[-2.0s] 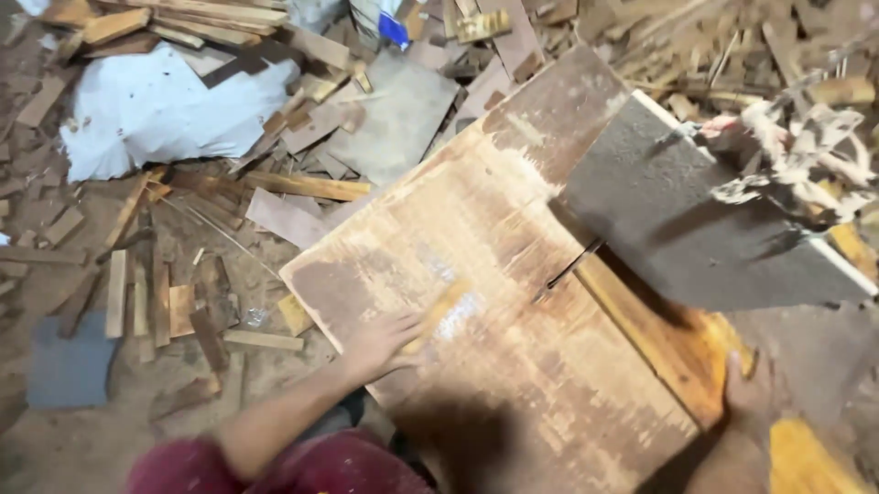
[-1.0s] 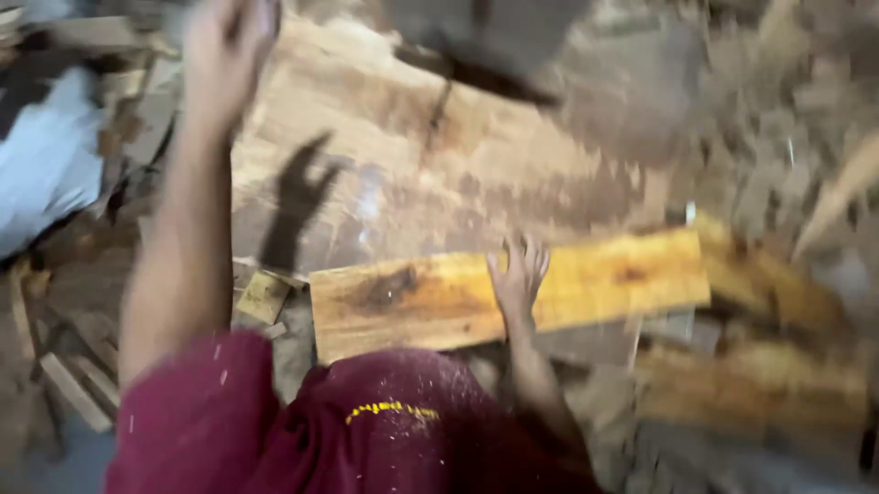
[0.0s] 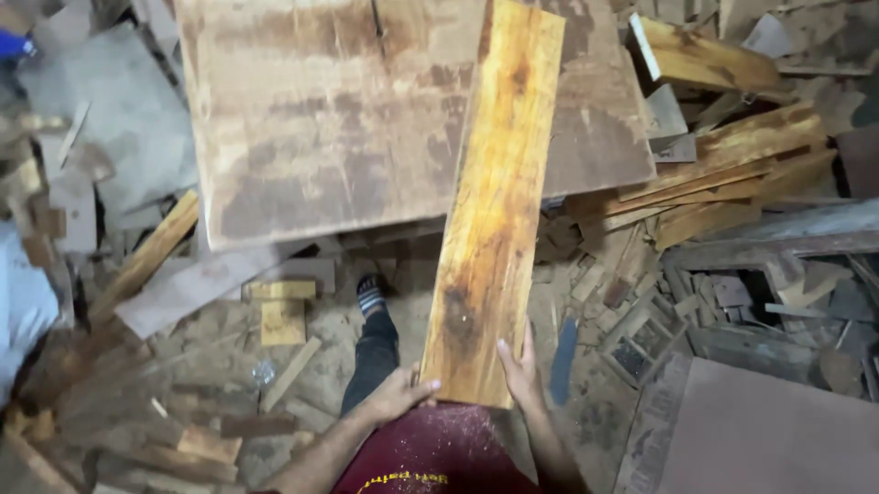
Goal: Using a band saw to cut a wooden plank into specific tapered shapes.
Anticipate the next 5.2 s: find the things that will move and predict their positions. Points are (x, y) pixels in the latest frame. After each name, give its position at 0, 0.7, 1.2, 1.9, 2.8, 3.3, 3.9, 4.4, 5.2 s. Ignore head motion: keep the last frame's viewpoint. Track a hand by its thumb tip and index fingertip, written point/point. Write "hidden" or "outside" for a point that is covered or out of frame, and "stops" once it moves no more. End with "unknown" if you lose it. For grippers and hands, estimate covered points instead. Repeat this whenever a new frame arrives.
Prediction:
long yellow wooden plank with dark knot: (494, 206) (408, 299) (392, 253) (387, 244) (386, 236) (388, 218) (413, 217) (423, 207) (427, 204)
left hand: (437, 378)/(436, 370) (369, 218)/(326, 181) (363, 178)/(317, 143) (359, 165)/(316, 131) (357, 155)/(314, 121) (359, 141)/(316, 108) (367, 144)/(329, 114) (373, 137)/(334, 112) (375, 134)/(336, 110)
right hand: (502, 342)/(523, 316) (465, 432)/(480, 385) (460, 387)/(469, 351) (453, 373)/(463, 338) (452, 364)/(460, 331) (457, 344)/(465, 312) (495, 330)/(497, 300) (510, 316)/(508, 287) (521, 304)/(518, 282)

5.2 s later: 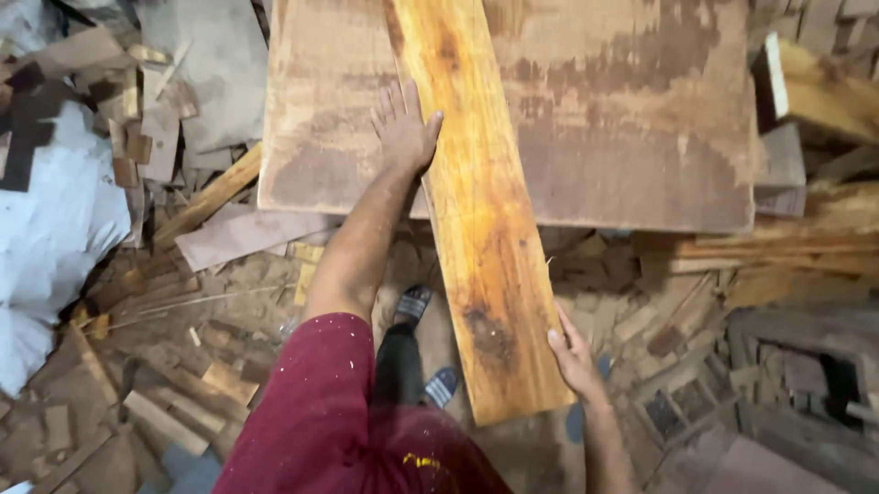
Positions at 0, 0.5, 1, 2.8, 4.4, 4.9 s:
long yellow wooden plank with dark knot: (477, 199) (479, 170) (482, 142) (484, 31) (469, 244) (477, 347)
left hand: (440, 113)/(406, 79) (440, 82)/(409, 49) (438, 50)/(408, 17) unknown
right hand: (551, 331)/(554, 305) (551, 300)/(555, 273) (551, 266)/(558, 242) (493, 197)/(502, 149) outside/(512, 473) (661, 461)/(703, 439)

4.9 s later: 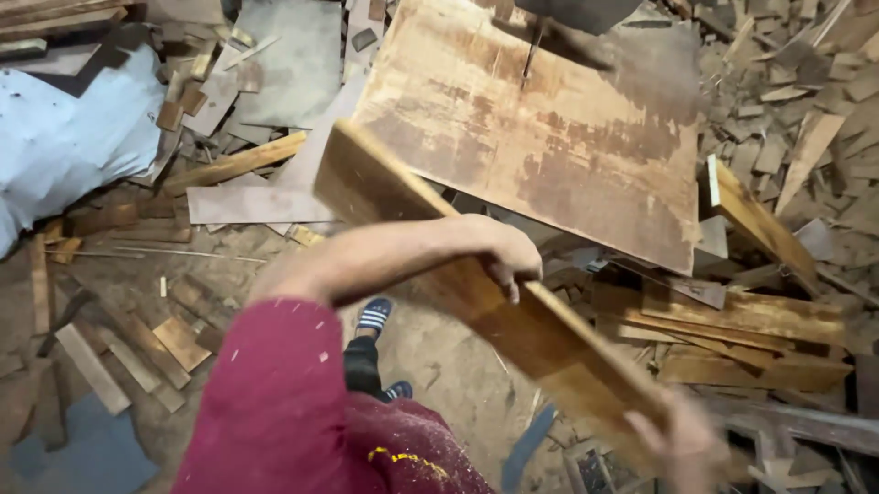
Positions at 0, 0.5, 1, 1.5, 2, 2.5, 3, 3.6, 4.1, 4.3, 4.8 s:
long yellow wooden plank with dark knot: (494, 295) (468, 257) (466, 249) (472, 237) (478, 222) (476, 215) (470, 204) (470, 207) (477, 197) (477, 200) (491, 201)
left hand: (515, 305)/(525, 287) (508, 190)/(514, 179) (469, 175)/(446, 134) (475, 161)/(452, 124) (480, 147)/(460, 110) (481, 139)/(461, 102) (477, 127)/(458, 91) (477, 131)/(458, 94) (482, 121)/(464, 86) (483, 124)/(463, 89) (489, 125)/(468, 90)
right hand: (622, 413)/(656, 394) (503, 360)/(496, 362) (494, 405)/(501, 387) (495, 386)/(507, 367) (501, 361)/(510, 344) (496, 355)/(503, 339) (487, 334)/(496, 322) (487, 344)/(494, 330) (498, 323)/(503, 310) (498, 333)/(504, 317) (522, 329)/(527, 314)

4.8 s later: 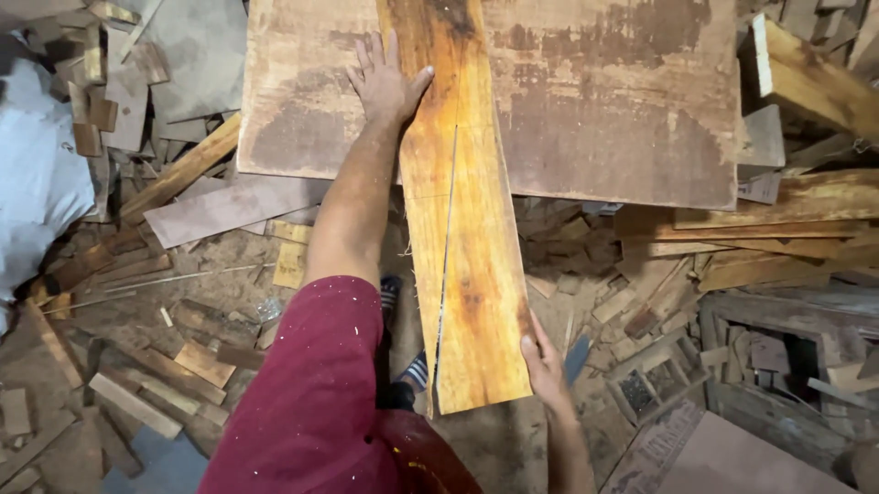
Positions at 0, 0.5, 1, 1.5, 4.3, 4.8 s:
long yellow wooden plank with dark knot: (456, 185) (469, 176) (472, 147) (472, 111) (475, 27) (389, 59)
left hand: (432, 74)/(390, 31) (440, 69)/(397, 29) (442, 38)/(399, 0) (440, 4)/outside unknown
right hand: (525, 339)/(530, 313) (545, 325)/(550, 300) (549, 296)/(553, 274) (547, 258)/(552, 238) (543, 146)/(551, 134) (562, 302)/(561, 294)

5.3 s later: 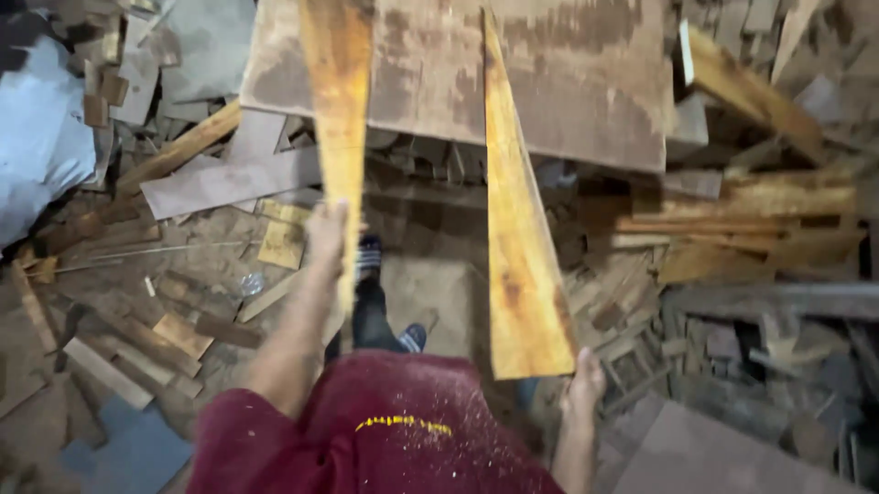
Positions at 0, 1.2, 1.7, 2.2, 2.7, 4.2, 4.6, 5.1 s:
long yellow wooden plank with dark knot: (341, 96) (466, 60) (421, 51) (444, 59) (458, 66) (501, 42) (491, 18) (506, 6)
tapered yellow wooden wedge: (522, 247) (399, 85) (399, 85) hidden hidden hidden hidden hidden
left hand: (343, 205)/(346, 206) (285, 132)/(290, 118) (269, 37)/(274, 4) (290, 51)/(303, 7) (300, 51)/(313, 10) (392, 28)/outside (388, 30)/outside (408, 13)/outside
right hand: (586, 351)/(578, 352) (627, 39)/(614, 35) (544, 101)/(554, 105) (543, 85)/(558, 85) (543, 81)/(563, 80) (610, 80)/(633, 63) (558, 41)/(587, 6) (466, 34)/outside

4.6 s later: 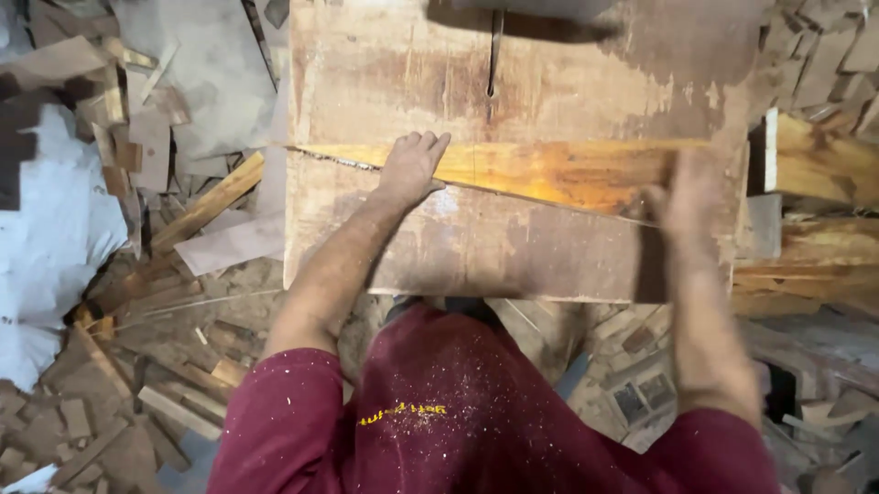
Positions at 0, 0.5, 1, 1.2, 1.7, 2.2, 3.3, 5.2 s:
long yellow wooden plank with dark knot: (563, 174) (581, 161) (587, 130) (589, 124) (588, 108) (587, 92) (632, 70) (369, 250)
left hand: (443, 192)/(447, 136) (464, 163)/(467, 103) (466, 138)/(470, 80) (468, 132)/(471, 75) (469, 116)/(473, 57) (471, 101)/(475, 39) (461, 94)/(454, 55) (265, 315)/(226, 315)
right hand: (638, 187)/(679, 153) (531, 181)/(545, 137) (535, 156)/(547, 108) (536, 151)/(549, 104) (535, 135)/(549, 87) (536, 121)/(551, 71) (551, 77)/(567, 34) (457, 223)/(462, 195)

